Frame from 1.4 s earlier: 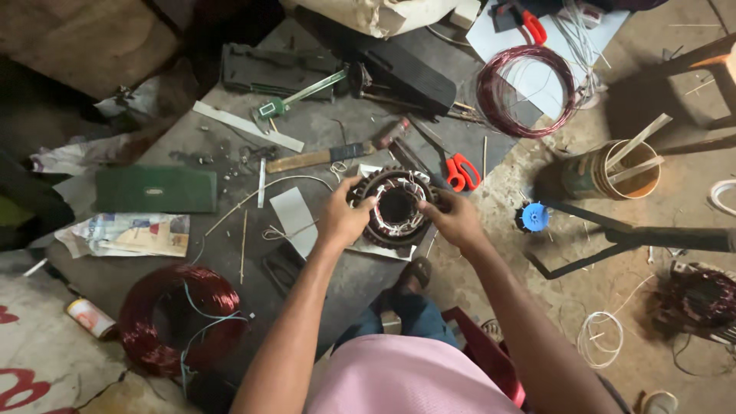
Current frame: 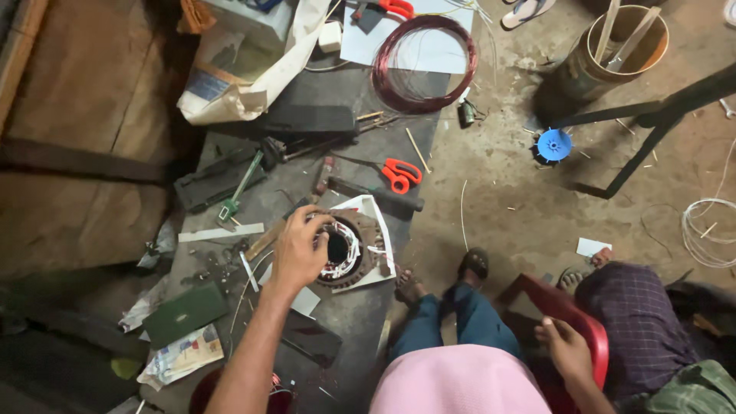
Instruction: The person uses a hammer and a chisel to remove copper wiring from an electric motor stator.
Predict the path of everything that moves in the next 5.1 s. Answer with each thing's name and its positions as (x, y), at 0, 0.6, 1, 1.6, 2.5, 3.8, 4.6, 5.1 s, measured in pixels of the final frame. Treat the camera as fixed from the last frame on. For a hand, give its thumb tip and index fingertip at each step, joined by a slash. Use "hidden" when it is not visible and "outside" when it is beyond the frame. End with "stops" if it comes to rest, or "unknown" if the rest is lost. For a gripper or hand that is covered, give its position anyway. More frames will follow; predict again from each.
orange-handled scissors: (386, 170) (386, 170) (386, 170) (386, 170) (387, 170) (387, 234) (387, 221) (415, 222)
left hand: (324, 234)/(329, 222) (331, 231)/(328, 228) (299, 224)/(296, 223) (339, 222)/(331, 222) (341, 203)/(337, 201) (327, 206)/(324, 201) (303, 175)/(287, 151) (338, 209)/(339, 205)
right hand: (544, 311)/(540, 311) (586, 282)/(579, 286) (597, 264)/(586, 271) (512, 229)/(510, 228) (401, 181)/(396, 162) (417, 252)/(390, 218) (417, 241)/(397, 204) (441, 251)/(422, 216)

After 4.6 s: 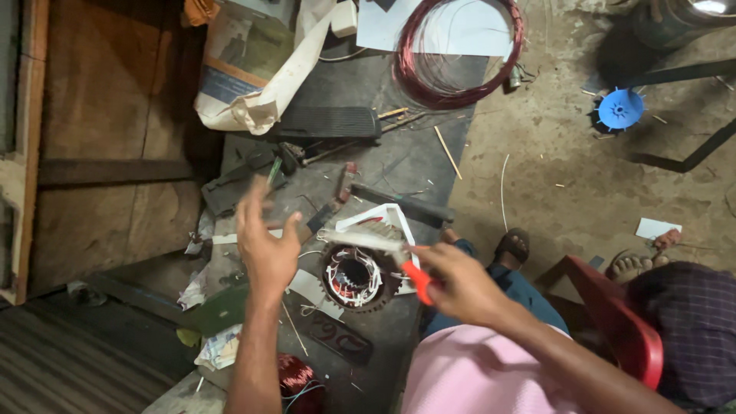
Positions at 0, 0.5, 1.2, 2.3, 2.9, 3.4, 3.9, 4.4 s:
electric motor stator: (361, 269) (361, 269) (361, 269) (369, 257) (371, 267) (361, 252) (359, 254) (354, 262)
orange-handled scissors: (398, 255) (430, 255) (395, 254) (425, 158) (370, 178) stops
left hand: (300, 218)/(278, 196) (344, 247)/(344, 243) (347, 245)/(344, 240) (351, 234)/(328, 213) (356, 293)/(319, 261) (349, 278)/(322, 274) (327, 257)/(305, 235) (324, 268)/(292, 248)
right hand: (431, 283)/(407, 243) (458, 293)/(437, 253) (419, 289)/(397, 252) (443, 189)/(447, 150) (352, 268)/(351, 227) (348, 251)/(346, 223) (346, 244)/(333, 220) (367, 217)/(365, 199)

